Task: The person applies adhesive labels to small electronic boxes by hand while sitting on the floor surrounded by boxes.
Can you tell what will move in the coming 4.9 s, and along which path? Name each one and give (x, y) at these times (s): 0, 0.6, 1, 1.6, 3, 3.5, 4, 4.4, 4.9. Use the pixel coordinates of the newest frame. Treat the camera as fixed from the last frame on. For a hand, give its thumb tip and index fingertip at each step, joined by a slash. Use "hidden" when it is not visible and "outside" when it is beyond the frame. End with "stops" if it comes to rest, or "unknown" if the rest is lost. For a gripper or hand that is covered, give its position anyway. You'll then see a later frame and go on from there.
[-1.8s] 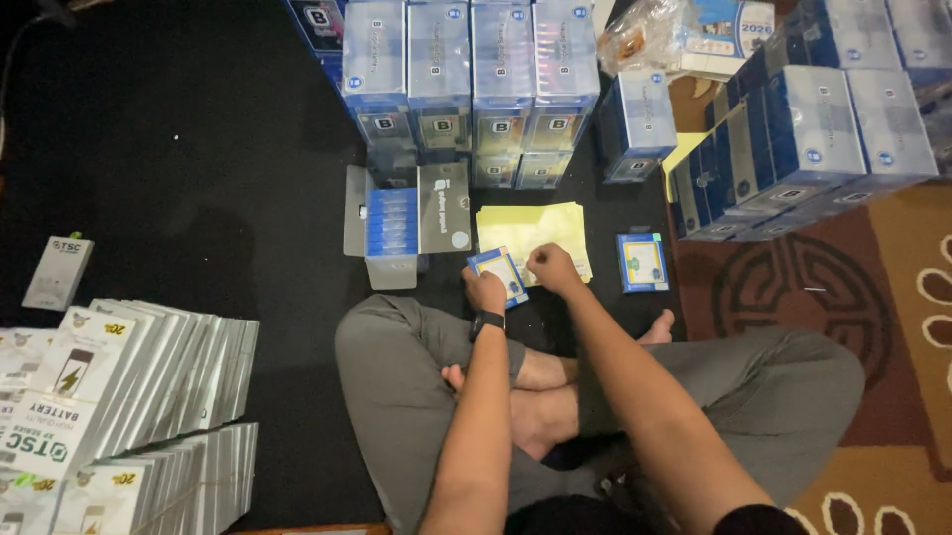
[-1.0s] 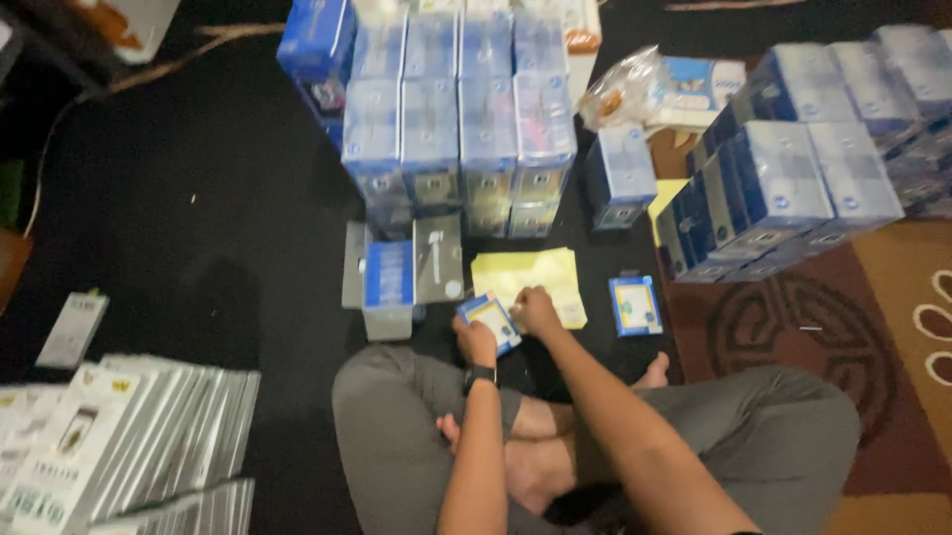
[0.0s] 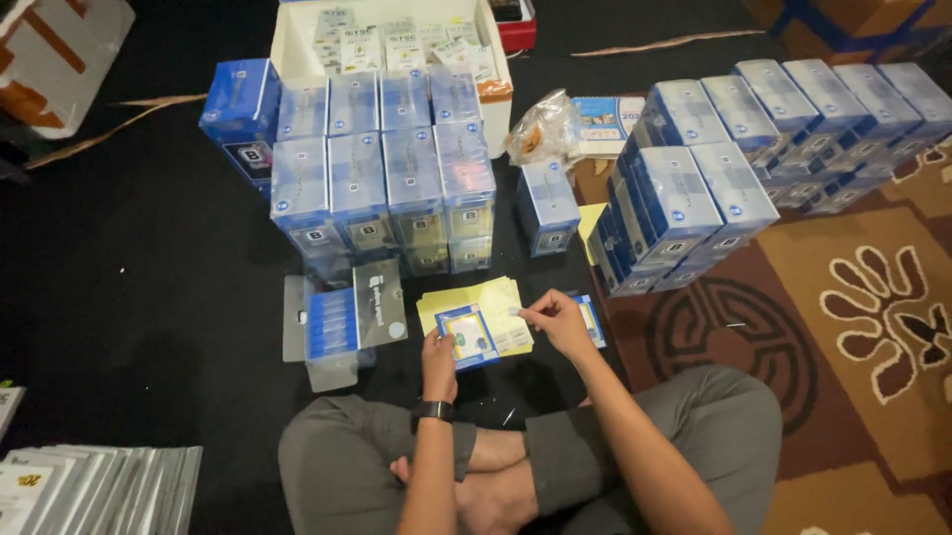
small blue battery pack: (466, 337) (458, 331) (468, 330) (488, 327) (342, 266) (305, 265) (318, 276) (316, 277) hidden
small white adhesive label: (515, 312) (502, 324) (497, 325) (489, 331) hidden hidden hidden hidden hidden
left hand: (458, 336)/(448, 323) (446, 331)/(435, 317) (449, 333)/(441, 316) (474, 334)/(463, 311) (290, 297)/(303, 280) (349, 296)/(337, 297) (353, 300)/(338, 295) (349, 302)/(322, 274) (379, 301)/(348, 290)
right hand: (516, 314)/(531, 313) (502, 328)/(510, 321) (497, 326)/(505, 312) (488, 333)/(508, 321) (358, 278)/(355, 256) (327, 262)/(322, 254) (339, 275)/(334, 269) (339, 277)/(342, 276) (496, 280)/(496, 265)

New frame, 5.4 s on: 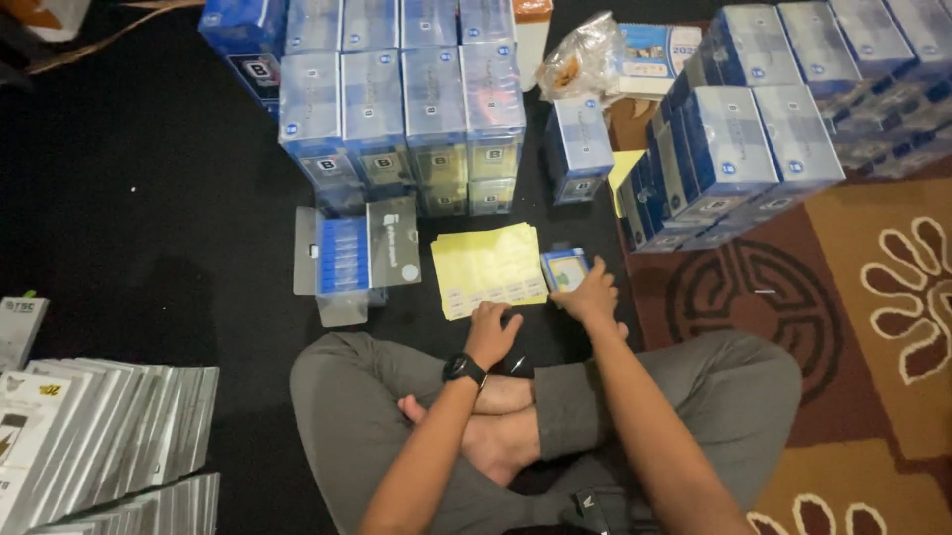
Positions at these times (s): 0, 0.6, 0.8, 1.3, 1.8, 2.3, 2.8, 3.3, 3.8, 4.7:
small blue battery pack: (567, 273) (430, 294) (423, 295) (430, 292) (435, 291) (433, 292) (435, 290) (479, 288) (525, 300) (521, 296)
small white adhesive label: hidden hidden hidden hidden hidden hidden (462, 294) (537, 288) (528, 298) (523, 294)
left hand: (521, 317)/(510, 308) (421, 297)/(407, 287) (418, 301)/(400, 288) (430, 300)/(412, 290) (433, 302)/(417, 294) (431, 302)/(418, 292) (431, 297)/(418, 288) (475, 294)/(463, 273) (518, 311)/(511, 282) (511, 307)/(504, 280)
right hand: (551, 297)/(601, 259) (489, 290)/(483, 275) (465, 286)/(466, 279) (465, 290)/(467, 288) (468, 291)/(470, 289) (470, 288)/(471, 288) (462, 299)/(471, 298) (544, 291)/(553, 282) (535, 300)/(546, 294) (547, 282)/(567, 265)

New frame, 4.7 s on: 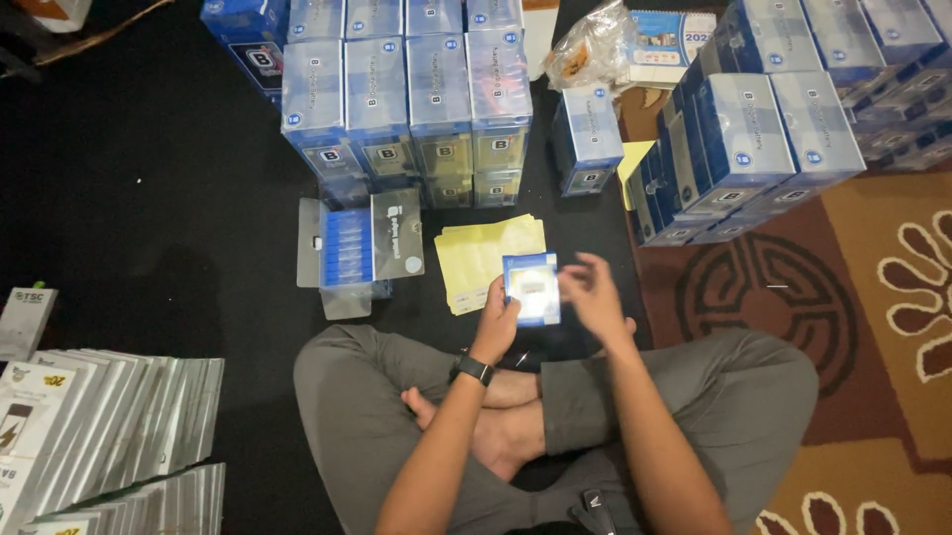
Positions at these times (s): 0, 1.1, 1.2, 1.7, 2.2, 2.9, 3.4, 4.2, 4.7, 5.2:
small blue battery pack: (531, 290) (521, 310) (518, 308) (437, 219) (330, 199) (331, 198) (341, 202) (341, 201) (341, 203) (344, 212)
left hand: (521, 300)/(514, 274) (514, 313)/(516, 288) (502, 313)/(510, 296) (374, 236)/(355, 220) (368, 221)/(356, 217) (380, 255)/(359, 236) (385, 244)/(349, 213) (382, 231)/(339, 209) (374, 229)/(328, 199) (370, 225)/(339, 211)
right hand: (558, 276)/(578, 259) (533, 316)/(533, 294) (534, 317)/(535, 297) (446, 230)/(446, 213) (347, 201)/(339, 189) (347, 204)/(336, 180) (425, 291)/(420, 269) (488, 406)/(481, 414) (484, 396)/(479, 406) (484, 390)/(479, 402)

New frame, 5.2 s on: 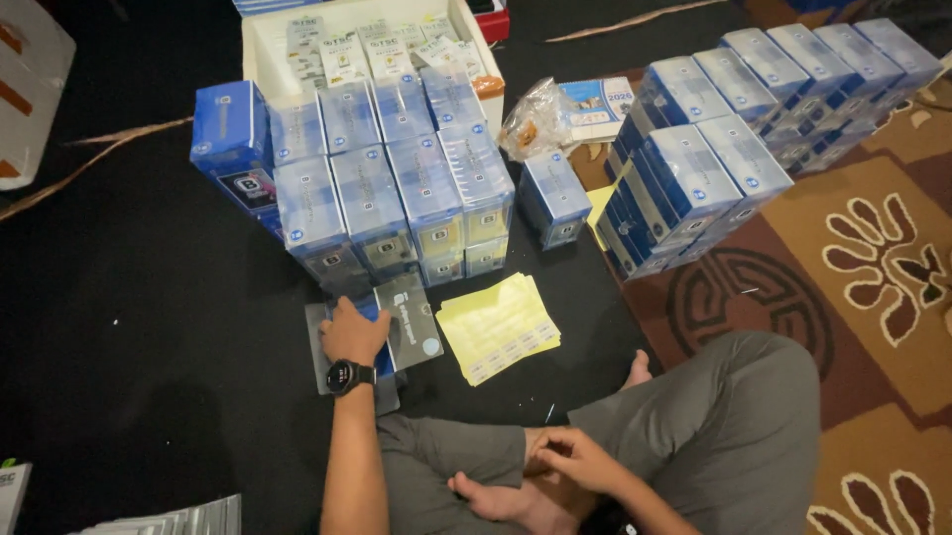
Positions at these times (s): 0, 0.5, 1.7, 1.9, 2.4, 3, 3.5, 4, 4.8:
clear plastic box of blue packs: (364, 342) (364, 342) (504, 331) (510, 343) (516, 340) stops
left hand: (383, 312)/(347, 305) (308, 374)/(272, 377) (529, 359)/(485, 353) (561, 381)/(508, 370) (435, 320)/(435, 312) (485, 339)/(472, 314) (477, 377)/(482, 334) (502, 360)/(493, 339) (499, 351)/(470, 319)
right hand: (534, 451)/(533, 464) (474, 402)/(465, 385) (547, 343)/(530, 307) (553, 337)/(534, 312) (551, 329)/(552, 309) (544, 325)/(546, 308) (580, 373)/(564, 332) (560, 346)/(561, 324) (555, 340)/(557, 289)

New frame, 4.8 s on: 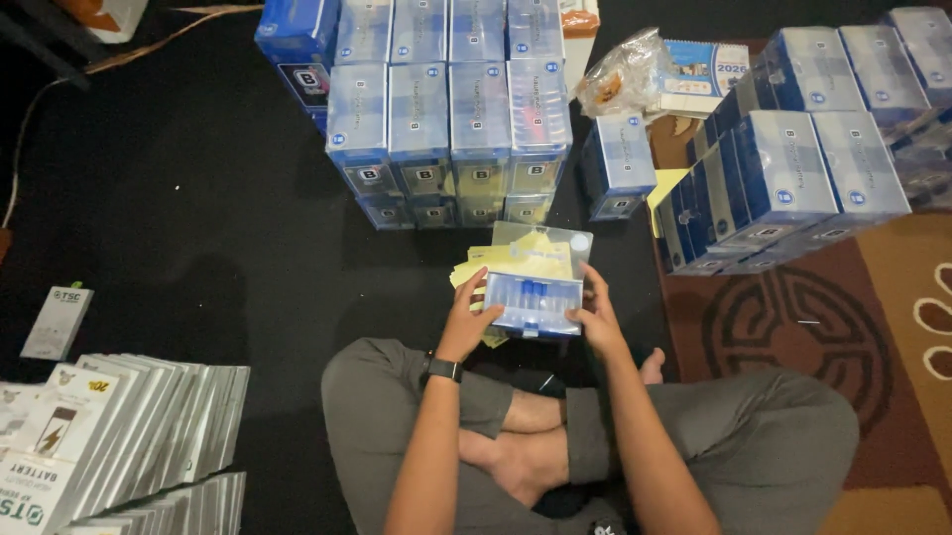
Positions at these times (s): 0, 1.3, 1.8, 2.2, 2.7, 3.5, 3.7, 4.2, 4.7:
left hand: (503, 309)/(485, 270) (526, 329)/(529, 311) (528, 330)/(530, 313) (525, 327)/(531, 311) (530, 336)/(531, 313) (531, 335)/(533, 320) (531, 335)/(533, 319) (529, 334)/(534, 324) (531, 326)/(530, 324)
right hand: (565, 314)/(584, 263) (551, 333)/(546, 311) (549, 333)/(542, 317) (548, 333)/(542, 315) (541, 339)/(541, 316) (540, 339)/(538, 324) (538, 338)/(537, 325) (538, 336)/(536, 329) (537, 324)/(547, 335)

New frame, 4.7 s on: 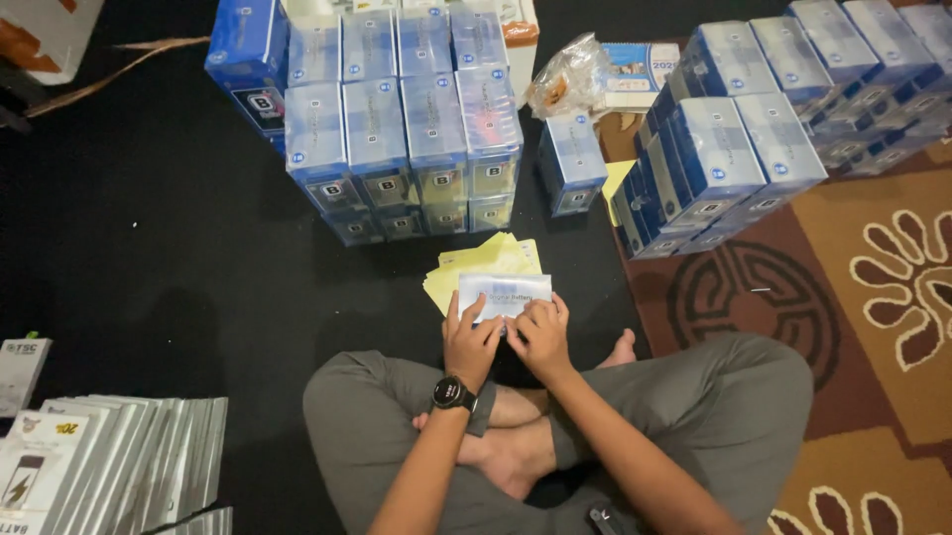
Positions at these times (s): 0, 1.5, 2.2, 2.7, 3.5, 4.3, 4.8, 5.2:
clear plastic box of blue packs: (504, 300) (522, 320) (646, 284) (852, 268) (797, 246) (764, 208) stops
left hand: (502, 323)/(501, 322) (487, 323)/(477, 304) (492, 321)/(495, 303) (508, 329)/(514, 329) (520, 343)/(523, 342) (545, 351)/(545, 353) (548, 345)/(550, 349) (556, 322)/(562, 323)
right hand: (507, 321)/(517, 330) (528, 361)/(567, 303) (626, 322)/(699, 292) (821, 308)/(913, 311) (777, 271)/(844, 282) (716, 240)/(797, 223) (725, 244)/(782, 225) (684, 284)/(674, 262)

